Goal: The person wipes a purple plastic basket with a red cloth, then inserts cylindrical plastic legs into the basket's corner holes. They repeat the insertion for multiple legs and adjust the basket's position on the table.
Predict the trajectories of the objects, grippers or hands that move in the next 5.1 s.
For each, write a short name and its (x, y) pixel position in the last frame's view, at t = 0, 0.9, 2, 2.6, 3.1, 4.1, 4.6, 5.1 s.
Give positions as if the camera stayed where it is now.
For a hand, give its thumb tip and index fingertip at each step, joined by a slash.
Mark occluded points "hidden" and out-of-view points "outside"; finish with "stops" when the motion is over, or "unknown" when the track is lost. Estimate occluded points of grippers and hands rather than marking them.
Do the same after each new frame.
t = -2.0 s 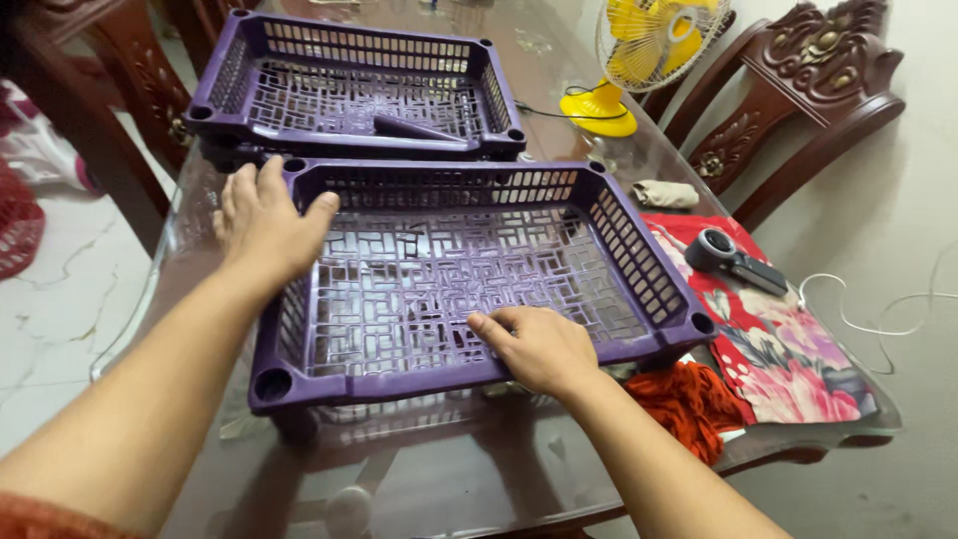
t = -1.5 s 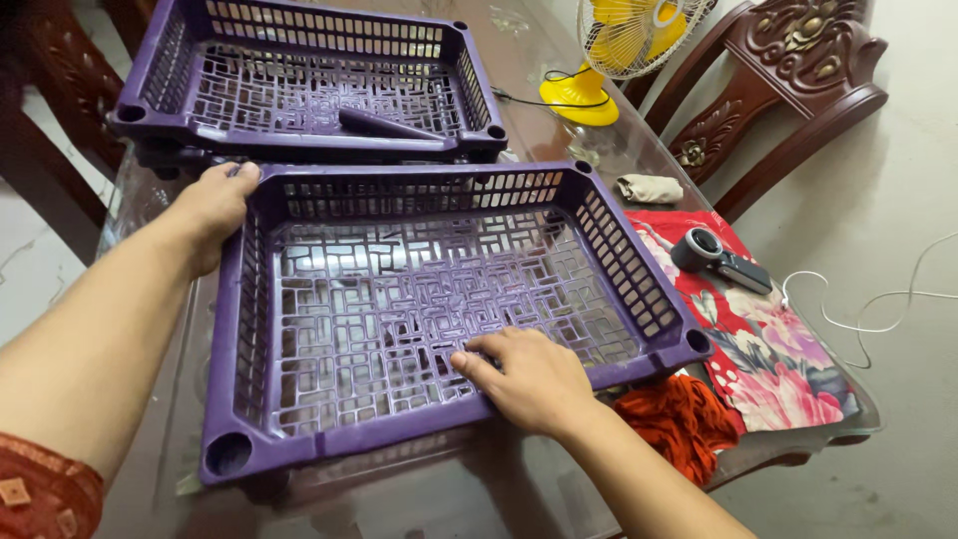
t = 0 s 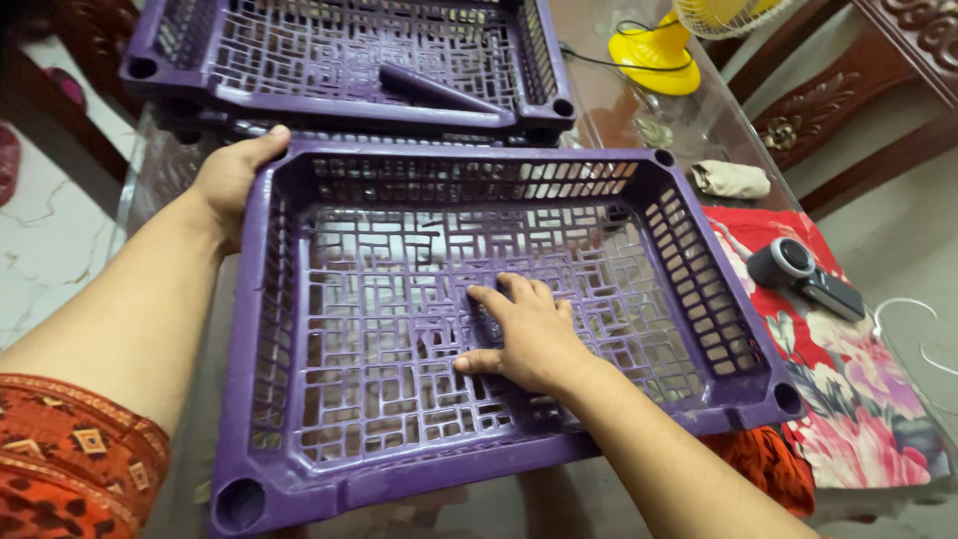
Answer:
purple plastic basket with legs: (486, 322) (498, 304) (507, 289) (509, 286) (506, 270) (474, 329) (464, 312) (496, 369)
left hand: (283, 127)/(324, 155) (320, 135)/(329, 154) (288, 288)/(304, 303) (293, 261)/(301, 295) (237, 333)/(271, 324) (289, 482)/(228, 405) (269, 444)/(238, 416) (278, 435)/(238, 413)
right hand: (460, 370)/(476, 289) (464, 371)/(480, 283) (364, 344)/(390, 347) (336, 324)/(365, 341) (339, 316)/(368, 335) (199, 381)/(213, 348) (63, 455)/(168, 425) (89, 419)/(201, 414)

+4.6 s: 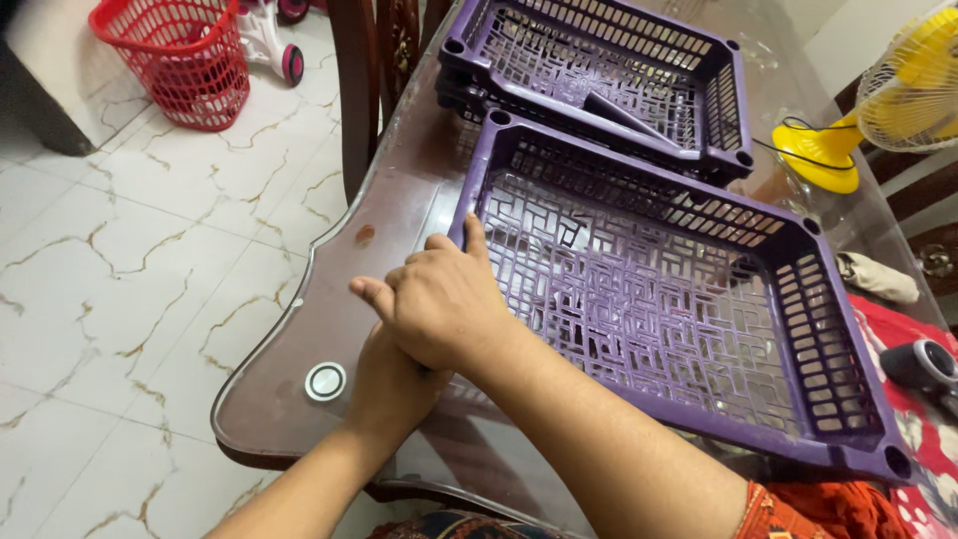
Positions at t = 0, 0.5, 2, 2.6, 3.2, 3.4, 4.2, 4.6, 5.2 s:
purple plastic basket with legs: (651, 292) (660, 346) (614, 355) (634, 344) (621, 349) (610, 349) (568, 333) (556, 329) (571, 328)
left hand: (455, 348)/(440, 318) (459, 345)/(436, 318) outside/(681, 489) outside/(693, 485) outside/(687, 489) outside/(651, 482) (611, 425)/(633, 331) (604, 420)/(623, 333) (606, 423)/(621, 337)
right hand: (362, 287)/(401, 303) (374, 273)/(418, 306) (858, 474)/outside (859, 429)/(860, 461) (831, 427)/(844, 459) (820, 421)/(836, 444) (752, 242)/(745, 261) (740, 244)/(735, 268) (761, 238)/(756, 265)

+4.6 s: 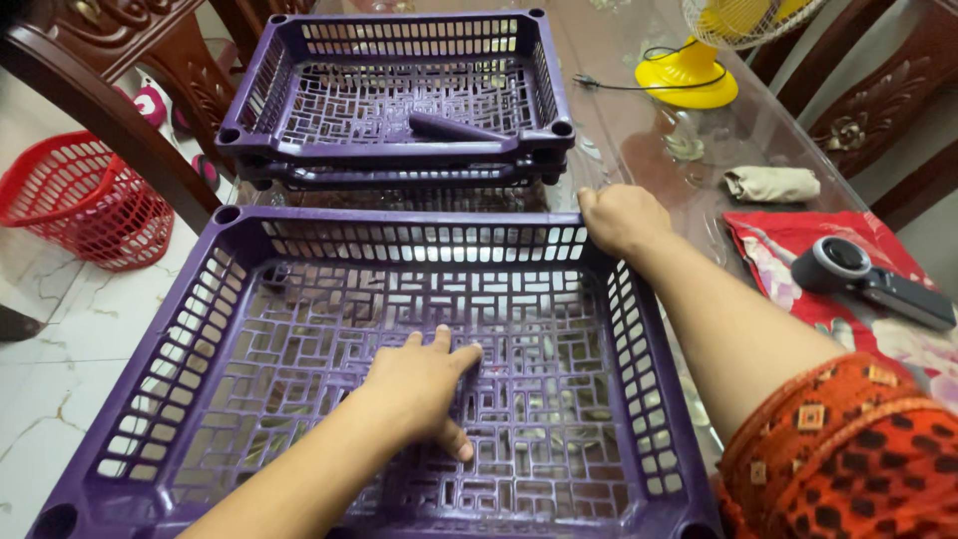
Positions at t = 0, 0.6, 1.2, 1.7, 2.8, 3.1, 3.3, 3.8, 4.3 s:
purple plastic basket with legs: (401, 374) (405, 371) (408, 382) (404, 389) (402, 387) (397, 394) (401, 386) (396, 366) (400, 357)
left hand: (457, 466)/(474, 348) (459, 469)/(472, 353) (398, 272)/(375, 221) (298, 211)/(271, 222) (286, 200)/(277, 214) (358, 254)/(342, 222) (376, 293)/(367, 252) (385, 330)/(379, 280) (379, 453)/(387, 379)
right hand: (584, 189)/(602, 211) (590, 178)/(610, 204) (555, 224)/(563, 219) (551, 231)/(556, 225) (494, 271)/(505, 227) (580, 286)/(618, 227) (585, 299)/(627, 229) (607, 311)/(639, 245) (625, 331)/(666, 252)

